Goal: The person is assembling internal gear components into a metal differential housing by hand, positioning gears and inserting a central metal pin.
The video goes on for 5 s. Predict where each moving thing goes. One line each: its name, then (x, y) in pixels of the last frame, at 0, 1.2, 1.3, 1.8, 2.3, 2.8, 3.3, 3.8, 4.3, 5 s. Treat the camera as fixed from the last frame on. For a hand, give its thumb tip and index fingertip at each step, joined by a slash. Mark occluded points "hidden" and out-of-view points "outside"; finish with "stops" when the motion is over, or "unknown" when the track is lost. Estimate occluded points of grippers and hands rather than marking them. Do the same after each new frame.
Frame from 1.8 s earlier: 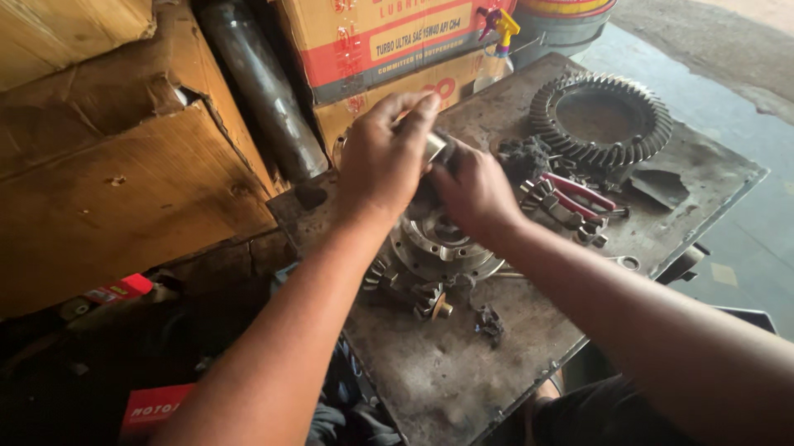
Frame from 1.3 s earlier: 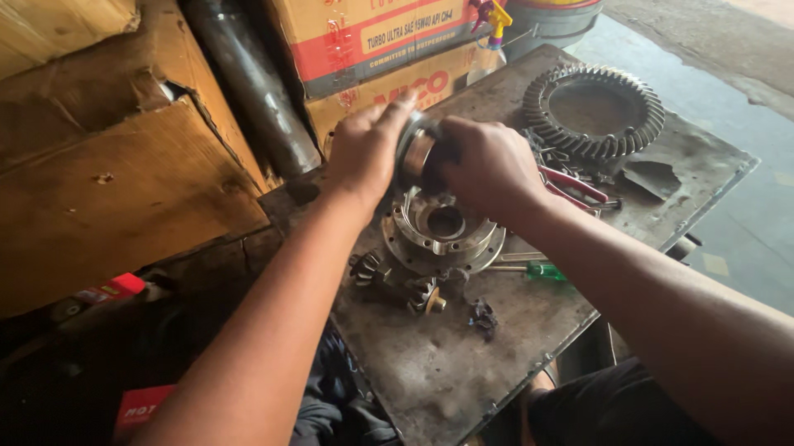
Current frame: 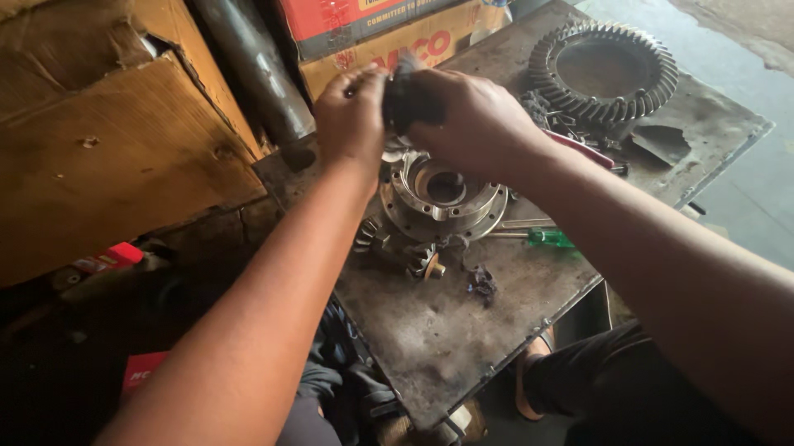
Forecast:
steel side gear with splined hub: (386, 104) (398, 57) (399, 63) (403, 81) (403, 99) (391, 81) (358, 98) (379, 122) (417, 150) (433, 177)
dark wiping rag: (413, 99) (429, 121) (421, 116) (423, 103) (427, 99) (420, 125) (391, 101) (537, 112) (543, 118) (543, 118)
left hand: (378, 67)/(383, 64) (413, 40)/(393, 6) (403, 31)/(383, 15) (397, 26)/(391, 33) (403, 40)/(392, 48) (387, 43)/(385, 34) (342, 61)/(345, 66) (363, 76)/(366, 77) (410, 107)/(419, 117) (443, 161)/(430, 141)
right hand: (410, 129)/(412, 94) (418, 89)/(408, 115) (417, 87)/(417, 101) (408, 101)/(419, 88) (429, 105)/(434, 83) (420, 123)/(411, 144) (388, 162)/(390, 121) (540, 131)/(541, 109) (427, 167)/(424, 132) (442, 177)/(441, 146)

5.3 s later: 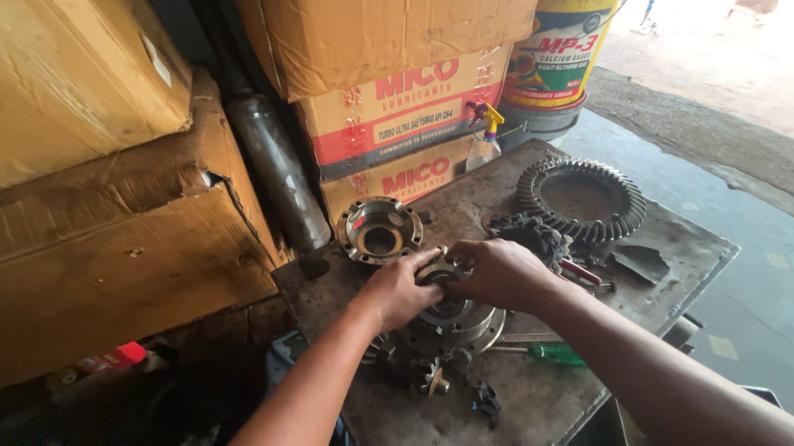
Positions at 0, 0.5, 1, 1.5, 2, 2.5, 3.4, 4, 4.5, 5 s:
steel side gear with splined hub: (442, 287) (438, 296) (442, 226) (415, 212) (419, 236) (406, 237) (392, 231) (374, 228) (407, 240) (414, 234)
left hand: (443, 291)/(436, 248) (436, 285)/(435, 251) (411, 218)/(418, 207) (385, 196)/(388, 194) (391, 216)/(401, 228) (376, 215)/(388, 220) (359, 205)/(371, 214) (336, 205)/(349, 219) (372, 201)/(383, 220) (409, 202)/(413, 196)
right hand: (444, 290)/(449, 256) (453, 269)/(447, 270) (469, 202)/(457, 208) (458, 206)/(446, 210) (449, 226)/(440, 239) (445, 244)/(429, 231) (432, 288)/(418, 213) (409, 296)/(383, 248) (402, 278)/(408, 217) (420, 247)/(421, 203)

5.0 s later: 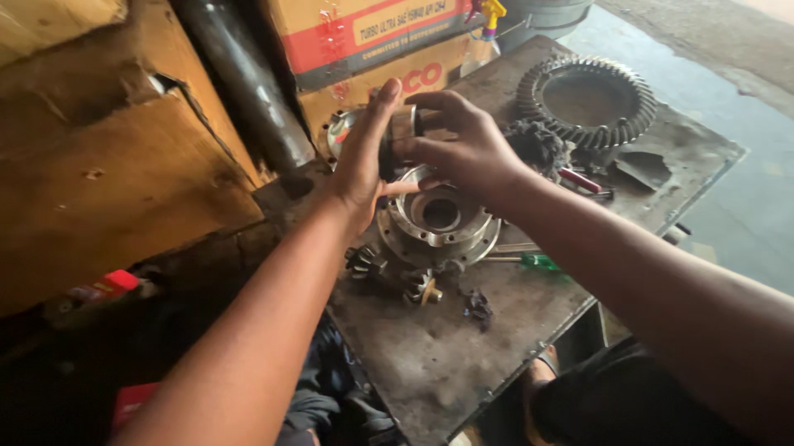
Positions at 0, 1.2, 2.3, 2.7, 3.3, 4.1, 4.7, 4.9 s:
steel side gear with splined hub: (399, 134) (386, 144) (391, 137) (401, 145) (430, 107) (418, 129) (423, 128) (412, 127)
left hand: (390, 90)/(399, 94) (356, 91)/(404, 114) (373, 92)/(403, 108) (381, 99)/(405, 98) (432, 123)/(409, 76) (395, 82)/(429, 108) (418, 108)/(438, 120) (391, 86)/(415, 90)
right hand: (405, 145)/(407, 98) (405, 140)/(414, 125) (398, 161)/(415, 139) (404, 166)/(408, 108) (463, 98)/(441, 91) (443, 116)/(435, 89) (444, 111)/(436, 95) (418, 131)/(420, 83)

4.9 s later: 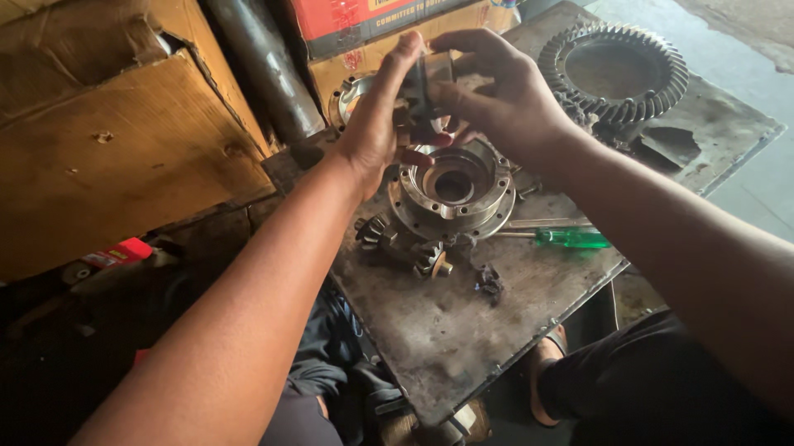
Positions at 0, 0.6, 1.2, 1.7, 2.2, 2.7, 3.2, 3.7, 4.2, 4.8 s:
steel side gear with splined hub: (427, 89) (423, 104) (432, 72) (433, 78) (425, 102) (413, 108) (417, 117) (440, 123) (445, 114) (433, 131)
left hand: (407, 39)/(431, 51) (396, 41)/(441, 61) (458, 68)/(411, 30) (454, 85)/(429, 47) (410, 52)/(402, 56) (389, 46)/(418, 66) (393, 61)/(427, 79) (436, 72)/(406, 77) (470, 101)/(434, 84) (425, 85)/(424, 96)
right hand: (434, 93)/(438, 41) (422, 87)/(432, 63) (454, 56)/(450, 63) (456, 64)/(445, 68) (433, 85)/(437, 71) (419, 122)/(414, 73) (414, 130)/(419, 82) (445, 158)/(444, 91) (438, 164)/(456, 141) (421, 170)/(440, 116)

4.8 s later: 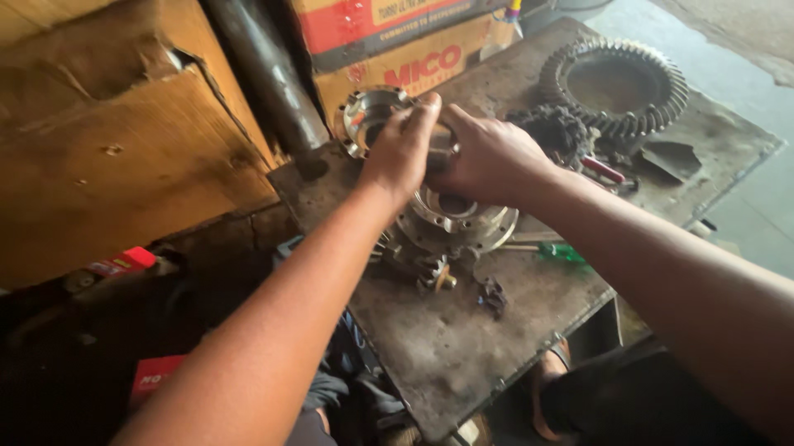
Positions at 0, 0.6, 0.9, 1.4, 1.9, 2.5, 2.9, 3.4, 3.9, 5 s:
steel side gear with splined hub: (437, 141) (427, 138) (433, 135) (444, 139) (439, 141) (443, 142) (429, 138) (440, 150) (439, 159) (455, 132)
left hand: (429, 97)/(427, 106) (423, 80)/(432, 94) (427, 82)/(436, 100) (442, 93)/(445, 111) (438, 92)/(440, 111) (439, 93)/(444, 112) (423, 91)/(445, 117) (443, 111)/(442, 132) (445, 118)/(433, 131) (476, 122)/(448, 108)
right hand: (425, 179)/(444, 126) (506, 85)/(481, 42) (494, 114)/(482, 67) (534, 127)/(527, 73) (542, 120)/(540, 65) (564, 84)/(554, 34) (456, 190)/(447, 112) (458, 189)/(461, 141) (435, 183)/(453, 144) (477, 103)/(458, 121)

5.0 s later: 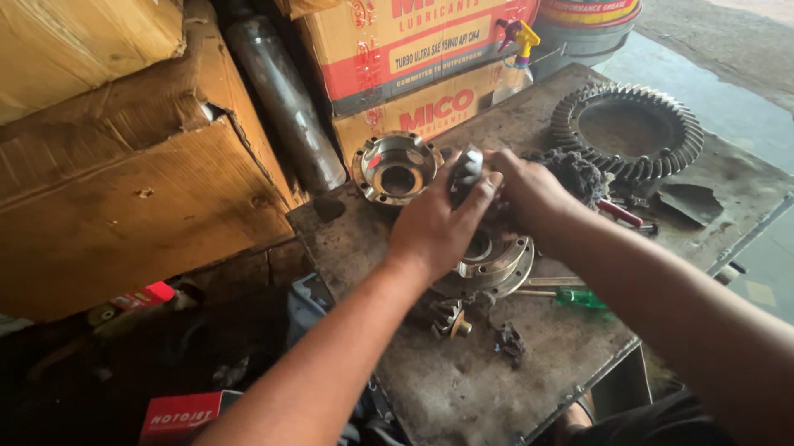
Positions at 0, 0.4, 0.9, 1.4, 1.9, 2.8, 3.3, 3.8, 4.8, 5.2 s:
steel side gear with splined hub: (469, 181) (456, 198) (456, 195) (446, 193) (465, 176) (450, 194) (455, 197) (451, 199) (438, 203) (445, 204)
left hand: (491, 177)/(462, 158) (444, 156)/(460, 175) (451, 162)/(461, 181) (421, 145)/(443, 172) (461, 165)/(474, 172) (420, 157)/(439, 180) (479, 186)/(431, 165) (426, 162)/(423, 173) (415, 167)/(425, 176) (420, 162)/(420, 165)
right hand: (490, 154)/(471, 169) (450, 192)/(463, 164) (466, 154)/(463, 169) (429, 191)/(438, 168) (477, 147)/(461, 156) (461, 155)/(450, 184) (470, 155)/(471, 177) (453, 162)/(450, 179) (444, 160)/(431, 178) (453, 153)/(426, 201)

